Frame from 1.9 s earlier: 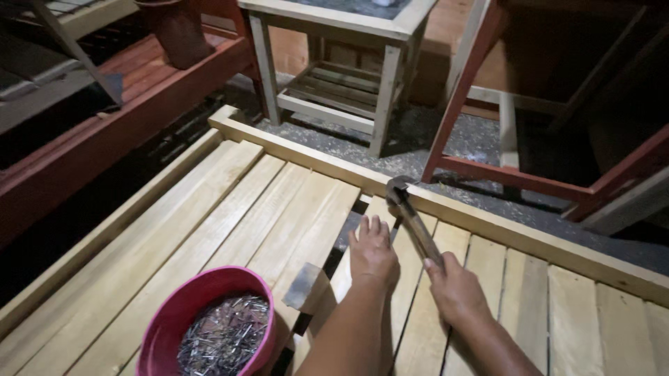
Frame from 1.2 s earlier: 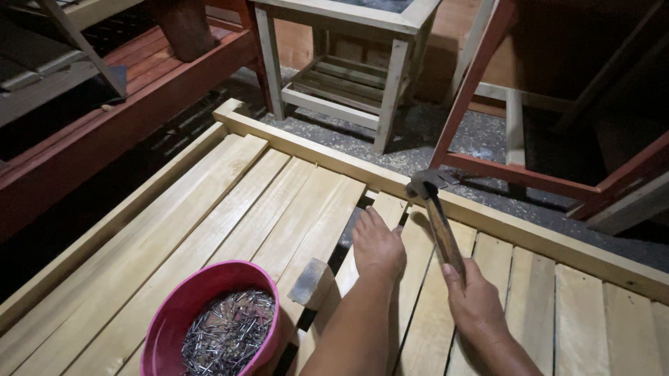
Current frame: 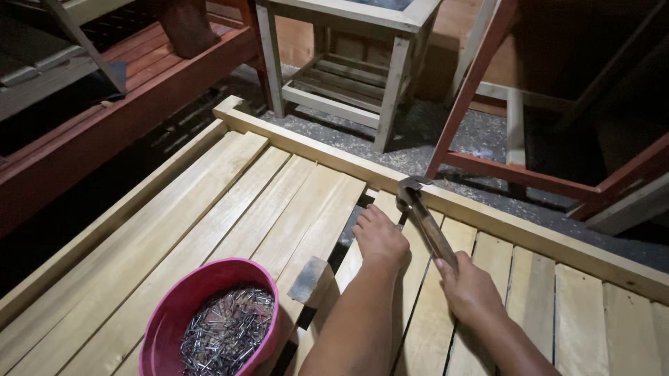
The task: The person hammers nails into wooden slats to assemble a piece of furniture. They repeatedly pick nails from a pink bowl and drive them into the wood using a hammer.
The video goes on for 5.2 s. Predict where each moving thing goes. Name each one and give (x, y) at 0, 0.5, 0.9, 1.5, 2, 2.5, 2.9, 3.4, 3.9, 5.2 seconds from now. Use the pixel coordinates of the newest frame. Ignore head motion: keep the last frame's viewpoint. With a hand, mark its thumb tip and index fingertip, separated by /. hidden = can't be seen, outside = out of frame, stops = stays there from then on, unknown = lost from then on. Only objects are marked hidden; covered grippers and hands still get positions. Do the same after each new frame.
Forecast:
claw hammer with wooden handle: (428, 226) (429, 223) (425, 223) (425, 220) (425, 222) (417, 217) (415, 229) (410, 250) (407, 255) (407, 262)
left hand: (394, 230)/(367, 207) (398, 225)/(369, 206) (398, 227)/(367, 206) (398, 226)/(368, 205) (400, 225)/(367, 205) (400, 227)/(368, 205) (396, 258)/(369, 226) (329, 217)/(336, 207) (276, 276)/(270, 267) (260, 252)/(272, 243)
right hand: (439, 263)/(453, 271) (440, 258)/(454, 266) (434, 257)/(444, 267) (434, 252)/(443, 265) (433, 255)/(446, 268) (423, 248)/(433, 259) (418, 257)/(433, 268) (411, 276)/(428, 291) (409, 283)/(428, 296) (408, 289)/(424, 309)

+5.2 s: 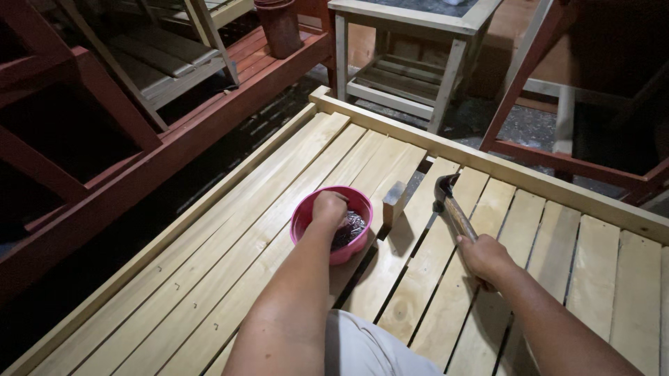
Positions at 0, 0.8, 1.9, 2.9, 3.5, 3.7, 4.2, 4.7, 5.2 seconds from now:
claw hammer with wooden handle: (459, 217) (464, 221) (511, 219) (507, 213) (503, 207) (505, 206) (500, 198) (507, 227) (493, 237)
wooden wedge block: (394, 205) (394, 205) (394, 205) (394, 205) (394, 205) (394, 205) (394, 205) (394, 205) (394, 221)
small metal nails: (343, 198) (394, 154) (469, 184) (472, 186) (473, 188) (473, 188) hidden hidden hidden
left hand: (343, 203)/(351, 198) (394, 158)/(398, 148) (471, 185)/(471, 181) (474, 186)/(471, 184) (470, 187)/(470, 186) (470, 187)/(469, 189) (462, 207)/(467, 207) (463, 228)/(464, 222) (403, 204)/(396, 195)
right hand: (459, 236)/(471, 255) (467, 240)/(477, 256) (508, 241)/(510, 255) (508, 237)/(512, 253) (504, 233)/(518, 239) (508, 231)/(517, 241) (506, 225)/(517, 235) (505, 251)/(503, 269) (490, 259)/(499, 278)

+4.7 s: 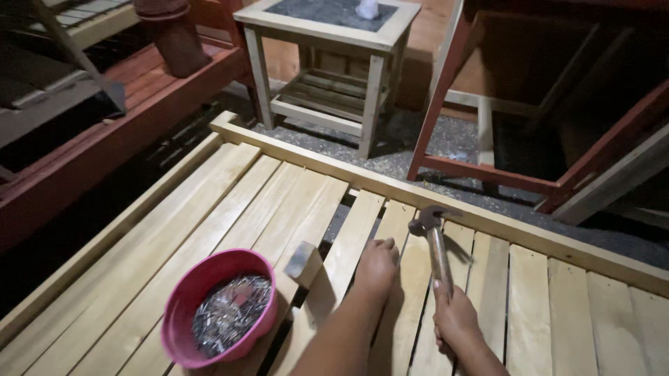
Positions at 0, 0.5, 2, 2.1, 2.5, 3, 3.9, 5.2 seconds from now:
claw hammer with wooden handle: (438, 256) (426, 267) (420, 265) (420, 265) (424, 277) (449, 291) (480, 224) (483, 239)
wooden wedge block: (305, 265) (305, 281) (325, 277) (324, 275) (366, 230) (402, 244) hidden (430, 216)
left hand: (395, 259)/(397, 252) (326, 245)/(318, 234) (328, 300)/(325, 279) (330, 290)/(327, 274) (362, 209)/(357, 206) (396, 247)/(391, 237) (424, 209)/(411, 206) (424, 219)/(417, 194)
right hand: (438, 284)/(438, 303) (425, 294)/(436, 311) (424, 292)/(440, 308) (424, 293)/(441, 305) (427, 300)/(435, 320) (452, 313)/(448, 337) (483, 261)/(479, 274) (498, 290)/(502, 294)

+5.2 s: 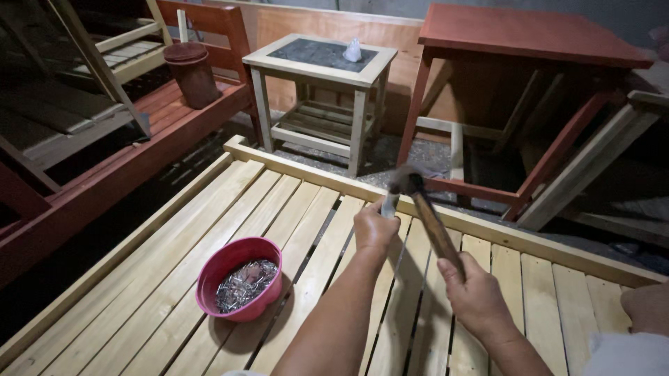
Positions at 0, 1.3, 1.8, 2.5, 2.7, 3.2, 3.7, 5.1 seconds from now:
claw hammer with wooden handle: (432, 227) (461, 214) (442, 221) (409, 224) (403, 227) (404, 230) (405, 225) (406, 220)
wooden wedge block: (389, 207) (402, 197) (384, 206) (373, 220) (372, 226) stops
left hand: (393, 217)/(388, 198) (407, 206)/(405, 192) (389, 212)/(384, 194) (381, 227)/(372, 208) (379, 230)/(370, 212) stops
right hand: (441, 261)/(448, 268) (462, 248)/(459, 260) (443, 254)/(441, 262) (416, 248)/(423, 254) (410, 248)/(419, 253) (413, 246)/(420, 247) (418, 240)/(422, 240) (418, 237)/(423, 242)

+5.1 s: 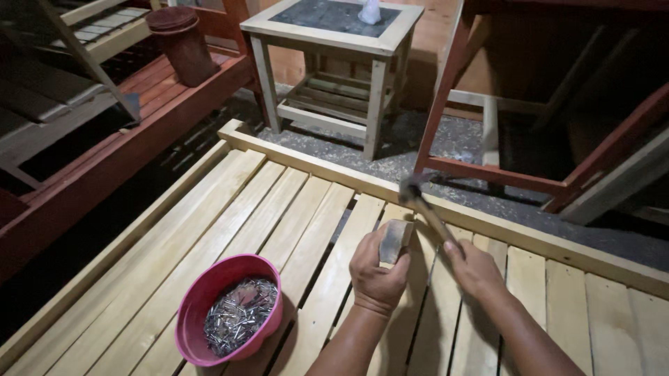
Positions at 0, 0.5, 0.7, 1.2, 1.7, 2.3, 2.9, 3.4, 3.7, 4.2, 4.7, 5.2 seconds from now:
claw hammer with wooden handle: (434, 220) (437, 241) (447, 250) (483, 294) (479, 295) (485, 287) (481, 283) (493, 320) stops
wooden wedge block: (395, 242) (395, 248) (392, 249) (409, 251) (437, 280) (437, 282) (435, 285) (428, 310) (427, 312) (393, 311) stops
left hand: (402, 248)/(393, 223) (401, 259)/(392, 232) (399, 263)/(388, 238) (420, 287)/(415, 245) (442, 340)/(446, 300) (455, 333)/(450, 294) (447, 344)/(445, 296) outside/(434, 335) outside/(419, 338) (283, 270)/(290, 260) (262, 290)/(258, 276) (275, 271)/(275, 265)
right hand: (448, 242)/(454, 246) (443, 257)/(440, 276) (452, 258)/(435, 278) (487, 304)/(470, 323) (484, 302)/(467, 326) (499, 309)/(484, 327) (490, 304)/(479, 324) (495, 336)/(478, 352) (496, 340)/(478, 356) (494, 336)/(478, 358) stops

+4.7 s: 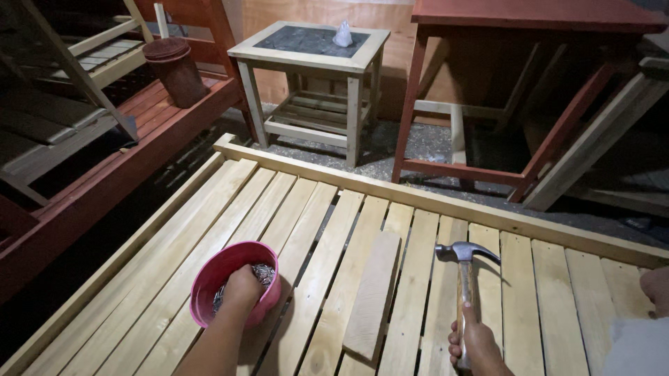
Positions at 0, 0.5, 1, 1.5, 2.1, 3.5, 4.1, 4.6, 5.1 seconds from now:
claw hammer with wooden handle: (465, 294) (466, 293) (466, 292) (466, 293) (441, 250) (440, 263) (447, 240) (434, 232) (441, 237)
small metal nails: hidden hidden (259, 257) (268, 248) (354, 217) (402, 215) (402, 215) (402, 216) hidden
left hand: (260, 284)/(256, 272) (271, 266)/(271, 261) (255, 252)/(261, 248) (262, 251)/(267, 241) (356, 218)/(357, 214) (404, 215)/(401, 211) (405, 216)/(401, 215) (405, 217)/(401, 216) (396, 229)/(389, 224)
right hand: (467, 305)/(456, 329) (467, 303)/(455, 328) (468, 303)/(456, 328) (468, 304)/(456, 329) (442, 273)/(445, 289) (439, 294)/(451, 302) (444, 270)/(454, 272) (435, 262)/(449, 264) (443, 267)/(456, 263)

